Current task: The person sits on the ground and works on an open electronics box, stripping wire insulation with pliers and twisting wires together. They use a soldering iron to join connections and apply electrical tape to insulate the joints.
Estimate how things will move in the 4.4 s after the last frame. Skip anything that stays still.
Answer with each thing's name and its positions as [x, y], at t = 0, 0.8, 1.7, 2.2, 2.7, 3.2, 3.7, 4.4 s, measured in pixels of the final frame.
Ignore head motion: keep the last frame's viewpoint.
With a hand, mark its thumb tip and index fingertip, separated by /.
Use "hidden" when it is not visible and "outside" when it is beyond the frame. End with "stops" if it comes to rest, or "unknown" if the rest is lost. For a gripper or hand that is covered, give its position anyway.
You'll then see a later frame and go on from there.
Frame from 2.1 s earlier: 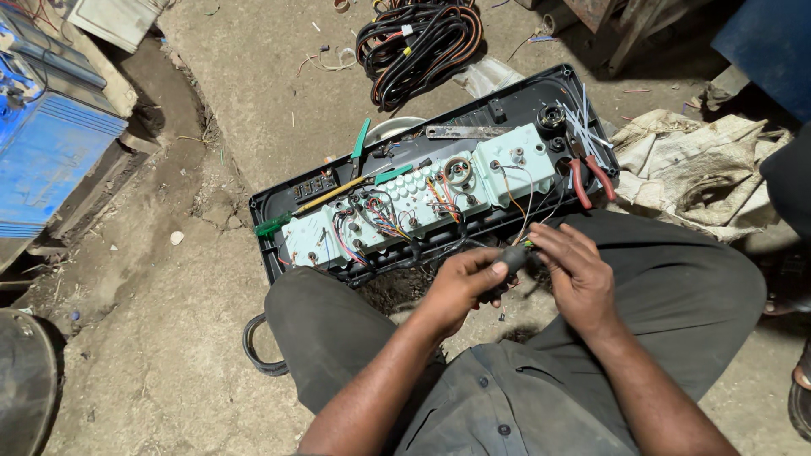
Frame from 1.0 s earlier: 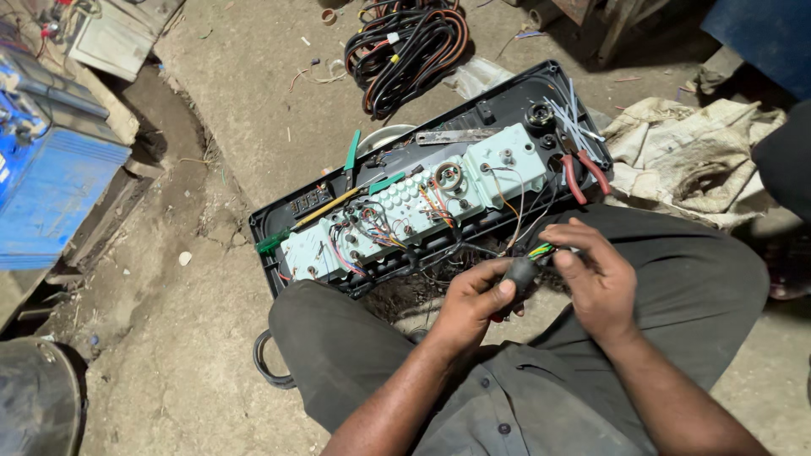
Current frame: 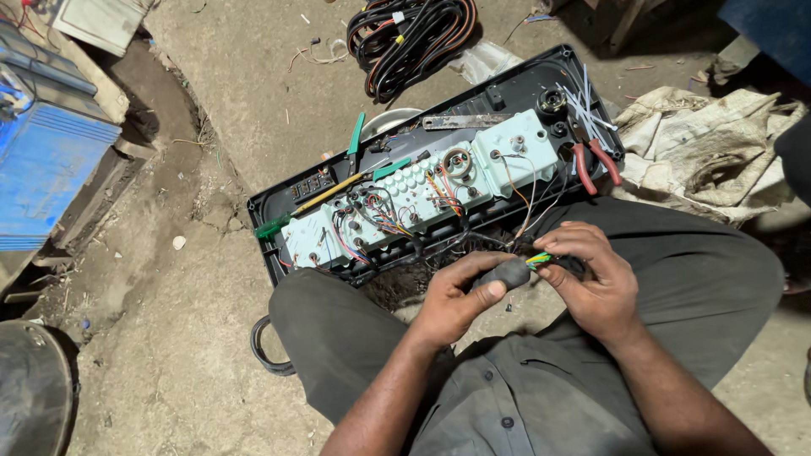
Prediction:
black switch with red tip and connector cable: [511, 274] [508, 281] [517, 285] [474, 242] [389, 140] [426, 101] [458, 115] [438, 140]
bundle of thin coloured wires: [517, 239] [517, 239] [517, 239] [517, 239] [517, 239] [497, 244] [501, 240] [477, 270]
left hand: [504, 290]/[510, 261] [505, 298]/[512, 268] [508, 315]/[509, 249] [457, 263]/[455, 226] [389, 157]/[381, 132] [427, 119]/[419, 97] [446, 125]/[455, 111] [484, 244]/[483, 241]
right hand: [537, 272]/[550, 249] [534, 281]/[553, 268] [528, 309]/[526, 267] [541, 275]/[558, 247] [532, 270]/[530, 258] [514, 296]/[511, 287] [521, 288]/[519, 282] [509, 244]/[493, 251]

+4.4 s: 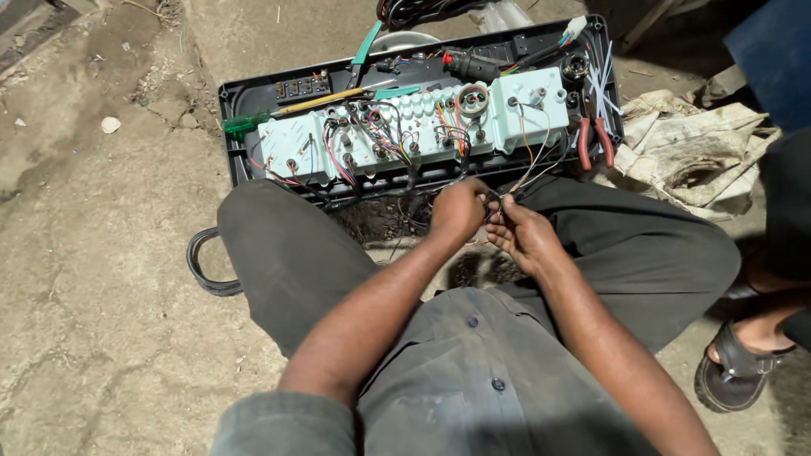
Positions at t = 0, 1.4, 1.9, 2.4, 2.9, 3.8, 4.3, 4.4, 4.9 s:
bundle of thin coloured wires: [499, 203] [491, 202] [486, 207] [487, 208] [487, 210] [489, 210] [524, 216] [530, 212] [513, 235]
left hand: [485, 193]/[483, 190] [480, 182]/[484, 195] [480, 185]/[485, 200] [483, 183]/[491, 198] [488, 220]/[489, 228] [442, 257]/[439, 253] [459, 270]/[457, 266] [467, 268]/[458, 260] [501, 223]/[488, 231]
right hand: [506, 199]/[488, 204] [500, 242]/[492, 231] [500, 218]/[485, 218] [491, 225]/[487, 226] [493, 234]/[485, 232] [500, 214]/[486, 219] [509, 225]/[501, 232] [505, 225]/[499, 232] [493, 216]/[481, 224]

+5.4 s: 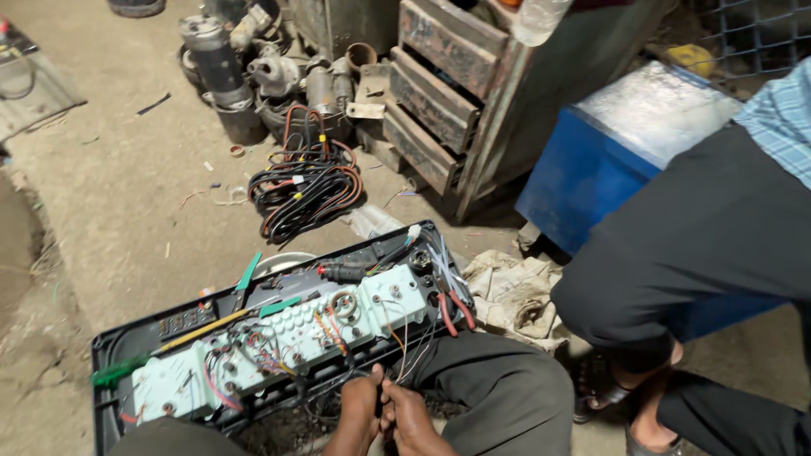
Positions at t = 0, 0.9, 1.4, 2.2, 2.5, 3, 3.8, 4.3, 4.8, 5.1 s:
bundle of thin coloured wires: [390, 383] [376, 388] [373, 390] [375, 384] [379, 379] [376, 378] [375, 375] [387, 359] [392, 355] [387, 363]
left hand: [378, 366]/[384, 388] [365, 365]/[370, 379] [363, 365]/[367, 379] [377, 396]/[385, 396] [369, 388]/[378, 391] [365, 376]/[371, 382] [355, 378]/[359, 367] [380, 366]/[373, 370] [374, 362]/[374, 359] [367, 381]/[367, 372]
right hand: [388, 383]/[384, 401] [388, 403]/[391, 423] [393, 431]/[412, 443] [383, 383]/[376, 386] [383, 365]/[381, 380] [382, 372]/[376, 375] [373, 387]/[369, 377] [383, 371]/[380, 357] [389, 356]/[384, 365] [382, 359]/[374, 364]

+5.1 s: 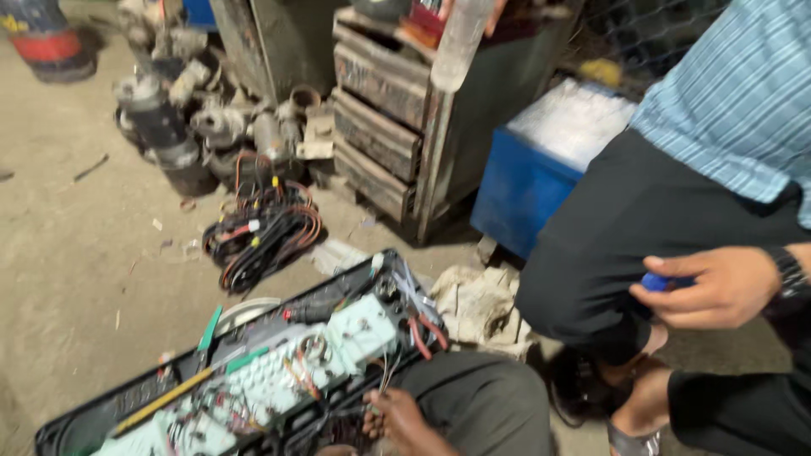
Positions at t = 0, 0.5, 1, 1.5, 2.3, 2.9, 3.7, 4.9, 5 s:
bundle of thin coloured wires: [380, 394] [370, 401] [375, 395] [372, 397] [374, 387] [378, 389] [376, 382] [367, 396] [365, 402]
left hand: [361, 416]/[360, 406] [355, 454]/outside [367, 405]/[369, 393] [364, 396]/[376, 391] [379, 385]/[378, 392] [358, 378]/[358, 383] [362, 374]/[354, 382] [371, 401]/[375, 412] [369, 405]/[377, 418]
right hand: [374, 390]/[367, 397] [374, 400]/[369, 397] [388, 395]/[383, 394] [377, 395]/[369, 393] [373, 387]/[373, 390] [382, 383]/[381, 385] [388, 372]/[378, 378] [372, 391]/[364, 392] [367, 391]/[359, 390]

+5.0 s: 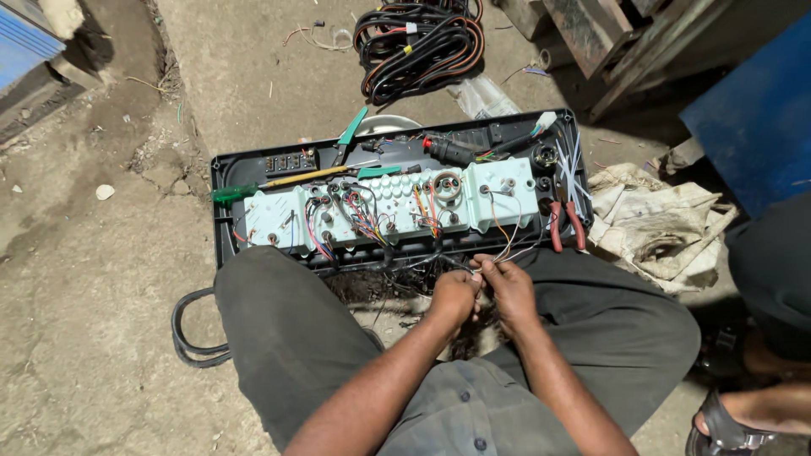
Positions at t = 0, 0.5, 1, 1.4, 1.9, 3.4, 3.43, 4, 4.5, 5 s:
left hand: [481, 272]/[484, 286] [475, 274]/[478, 287] [469, 281]/[472, 290] [468, 288]/[479, 275] [468, 279]/[474, 273] [475, 265]/[473, 257] [475, 263]/[472, 257] [478, 263]/[477, 254] [478, 255]/[473, 252] [464, 248]/[458, 248]
right hand: [486, 260]/[477, 256] [481, 253]/[475, 264] [483, 254]/[478, 265] [481, 283]/[475, 274] [484, 280]/[476, 284] [490, 274]/[484, 266] [491, 274]/[484, 267] [488, 261]/[485, 255] [481, 268]/[482, 267] [468, 280]/[472, 281]

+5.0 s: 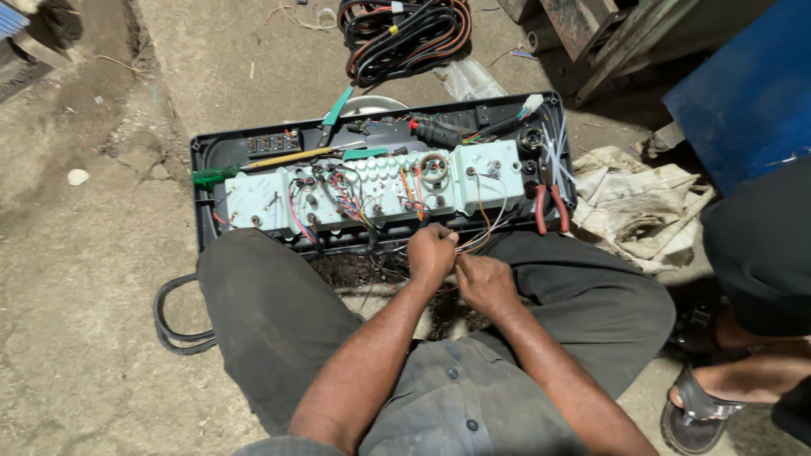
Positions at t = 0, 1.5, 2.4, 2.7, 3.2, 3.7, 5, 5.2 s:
red-handled pliers: [547, 195] [550, 194] [518, 287] [462, 291] [487, 285] [475, 263] [466, 267] [468, 263]
left hand: [453, 235]/[447, 236] [458, 270]/[458, 260] [457, 254]/[456, 248] [459, 250]/[456, 244] [454, 253]/[456, 242] [457, 252]/[458, 246] [461, 253]/[464, 251] [462, 251]/[464, 244]
right hand: [456, 266]/[460, 267] [545, 207]/[551, 213] [550, 321]/[542, 320] [487, 322]/[458, 294] [481, 320]/[476, 304] [481, 297]/[484, 281] [476, 294]/[481, 273] [476, 277]/[486, 276]

